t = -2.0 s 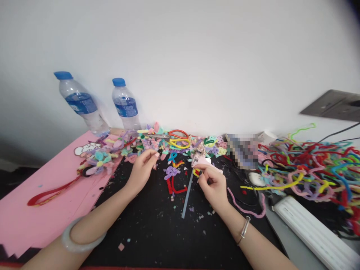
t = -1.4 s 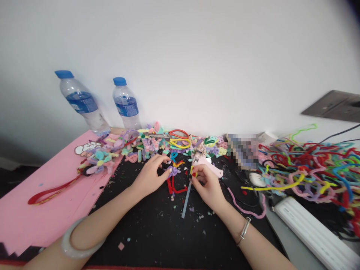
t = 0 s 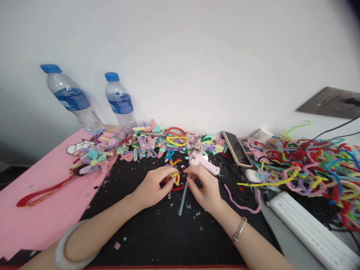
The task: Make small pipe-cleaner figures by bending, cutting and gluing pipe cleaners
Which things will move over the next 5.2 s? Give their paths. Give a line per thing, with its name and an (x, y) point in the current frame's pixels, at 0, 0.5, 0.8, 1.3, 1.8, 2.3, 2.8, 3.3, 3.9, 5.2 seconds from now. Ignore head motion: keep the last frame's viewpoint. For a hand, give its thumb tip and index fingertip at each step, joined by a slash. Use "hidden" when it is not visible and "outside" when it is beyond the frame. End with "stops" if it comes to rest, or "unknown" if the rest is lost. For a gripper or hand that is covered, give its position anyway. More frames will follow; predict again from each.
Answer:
small yellow pipe-cleaner loop: (177, 178) (161, 173) (161, 171) (160, 179) (161, 182) (161, 183) (161, 183) (161, 184) stops
pink hot glue gun: (201, 162) (200, 159) (213, 154) (203, 167) (193, 178) stops
left hand: (172, 179)/(179, 173) (157, 170)/(162, 175) (157, 168)/(162, 173) (159, 171)/(167, 178) (159, 174)/(168, 181) (159, 175)/(168, 181) (159, 175)/(168, 181) (159, 175)/(169, 181) (160, 177)/(171, 182) (160, 177)/(170, 184)
right hand: (190, 177)/(186, 171) (204, 167)/(207, 154) (209, 159)/(213, 151) (200, 174)/(197, 169) (195, 186)/(191, 185) (193, 185)/(193, 184) (193, 185)/(192, 184) (194, 185)/(193, 184) (196, 186)/(196, 186) (195, 186)/(191, 182)

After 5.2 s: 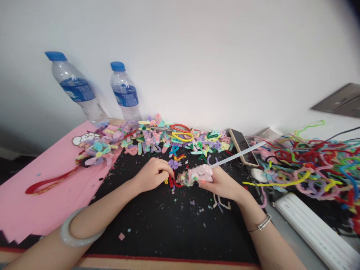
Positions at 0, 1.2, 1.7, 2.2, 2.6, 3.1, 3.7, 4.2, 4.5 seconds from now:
small yellow pipe-cleaner loop: (166, 181) (168, 182) (168, 182) (168, 184) (168, 184) (169, 172) (181, 176) (197, 166) (197, 166)
pink hot glue gun: (199, 175) (200, 174) (200, 174) (202, 175) (208, 169) (219, 154) (209, 157) stops
left hand: (165, 173)/(175, 179) (165, 174)/(175, 179) (165, 174)/(175, 180) (166, 175)/(175, 181) (166, 175)/(174, 182) (165, 169)/(175, 172) (178, 176)/(178, 170) (175, 174)/(178, 175) (175, 174)/(176, 177)
right hand: (199, 183)/(196, 179) (200, 182)/(199, 180) (200, 182)/(200, 181) (203, 183)/(206, 185) (207, 177)/(209, 177) (215, 159)/(212, 155) (191, 179)/(187, 170) (203, 167)/(201, 166) (203, 166)/(200, 166)

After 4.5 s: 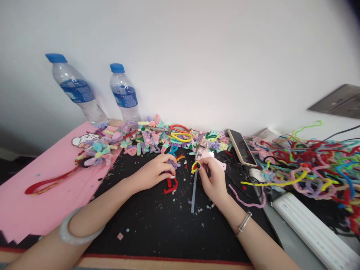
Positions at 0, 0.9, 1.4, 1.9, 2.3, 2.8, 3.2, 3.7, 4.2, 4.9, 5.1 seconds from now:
small yellow pipe-cleaner loop: (195, 167) (187, 169) (182, 177) (179, 182) (179, 182) (178, 185) (178, 185) (179, 188) (184, 178) (187, 173) (187, 174)
bent red pipe-cleaner piece: (174, 187) (181, 180) (178, 182) (176, 186) (176, 186) (175, 191) (175, 190) (175, 193) (179, 180) (183, 173) (182, 173)
left hand: (173, 174)/(175, 177) (175, 170)/(175, 171) (176, 173)/(171, 174) (176, 173)/(172, 176) (177, 173)/(171, 177) (178, 175)/(172, 178) (178, 175)/(173, 179) (178, 176)/(173, 180) (176, 168)/(179, 165) (180, 175)/(181, 180) (179, 174)/(181, 178)
right hand: (201, 166)/(198, 166) (195, 171)/(193, 169) (190, 178)/(190, 179) (188, 181)/(188, 184) (189, 181)/(188, 184) (188, 185)/(187, 187) (184, 186)/(185, 187) (186, 185)/(186, 191) (189, 178)/(192, 185) (193, 175)/(196, 183) (193, 175)/(196, 183)

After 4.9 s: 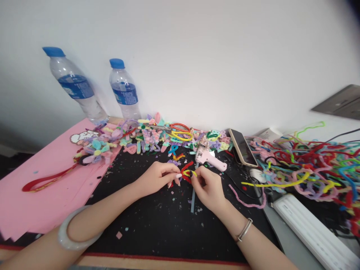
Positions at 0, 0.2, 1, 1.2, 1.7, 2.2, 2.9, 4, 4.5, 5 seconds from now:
small yellow pipe-cleaner loop: (187, 173) (187, 173) (188, 173) (188, 172) (188, 173) (187, 174) (187, 175) (186, 174) (179, 179) (177, 177)
bent red pipe-cleaner piece: (183, 173) (182, 173) (182, 173) (183, 173) (182, 173) (182, 175) (182, 176) (181, 178) (175, 185) (174, 184)
left hand: (180, 175)/(181, 180) (179, 174)/(181, 178) (179, 172)/(179, 173) (178, 168)/(176, 167) (180, 173)/(179, 176) (180, 173)/(178, 175) (181, 174)/(180, 177) (171, 157)/(171, 159) (169, 158)/(170, 157) (169, 159)/(170, 158)
right hand: (193, 175)/(196, 183) (193, 175)/(197, 183) (193, 175)/(197, 183) (193, 174)/(198, 182) (193, 174)/(199, 182) (192, 175)/(198, 183) (192, 175)/(198, 183) (189, 174)/(193, 179) (183, 174)/(185, 177) (185, 179)/(187, 176)

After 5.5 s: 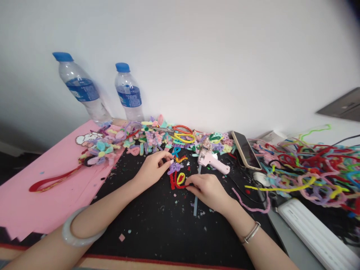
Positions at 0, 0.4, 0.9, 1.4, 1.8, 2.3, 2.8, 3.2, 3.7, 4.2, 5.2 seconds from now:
small yellow pipe-cleaner loop: (181, 178) (185, 170) (184, 169) (184, 168) (190, 159) (193, 159) (193, 161) (197, 158) (202, 156) (202, 156) (182, 180)
bent red pipe-cleaner piece: (177, 186) (183, 173) (185, 169) (184, 168) (190, 156) (192, 157) (191, 159) (196, 157) (201, 155) (201, 155) (178, 187)
left hand: (171, 161)/(173, 159) (172, 159)/(173, 159) (181, 172)/(181, 172) (180, 171)/(180, 172) (173, 163)/(174, 163) (157, 163)/(163, 160) (179, 184)/(179, 184) (188, 177)/(188, 178) (189, 176)/(188, 176) (191, 170)/(191, 172) (173, 146)/(173, 149)
right hand: (188, 187)/(186, 186) (194, 176)/(192, 176) (193, 173)/(192, 174) (190, 175)/(189, 176) (201, 168)/(198, 167) (202, 168)/(199, 167) (200, 169)/(197, 168) (204, 167)/(201, 166) (208, 165)/(205, 164) (208, 165)/(205, 164) (189, 187)/(186, 188)

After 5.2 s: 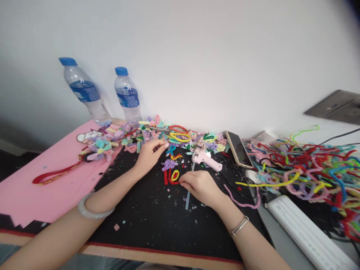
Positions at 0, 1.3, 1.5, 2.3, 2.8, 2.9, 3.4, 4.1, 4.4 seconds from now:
long pink pipe cleaner: (245, 205) (245, 205) (245, 205) (245, 205) (245, 205) (245, 205) (245, 205) (237, 211) (210, 178)
left hand: (167, 144)/(168, 147) (169, 148)/(169, 154) (169, 148)/(171, 151) (163, 144)/(166, 146) (169, 149)/(169, 156) (169, 149)/(172, 150) (171, 152)/(171, 152) (175, 158)/(176, 155) (178, 167)/(181, 166)
right hand: (182, 182)/(180, 184) (179, 174)/(178, 171) (179, 175)/(179, 174) (195, 164)/(191, 166) (214, 156)/(211, 164) (205, 161)/(201, 164) (253, 178)/(249, 174) (229, 184)/(223, 184) (199, 164)/(193, 166)

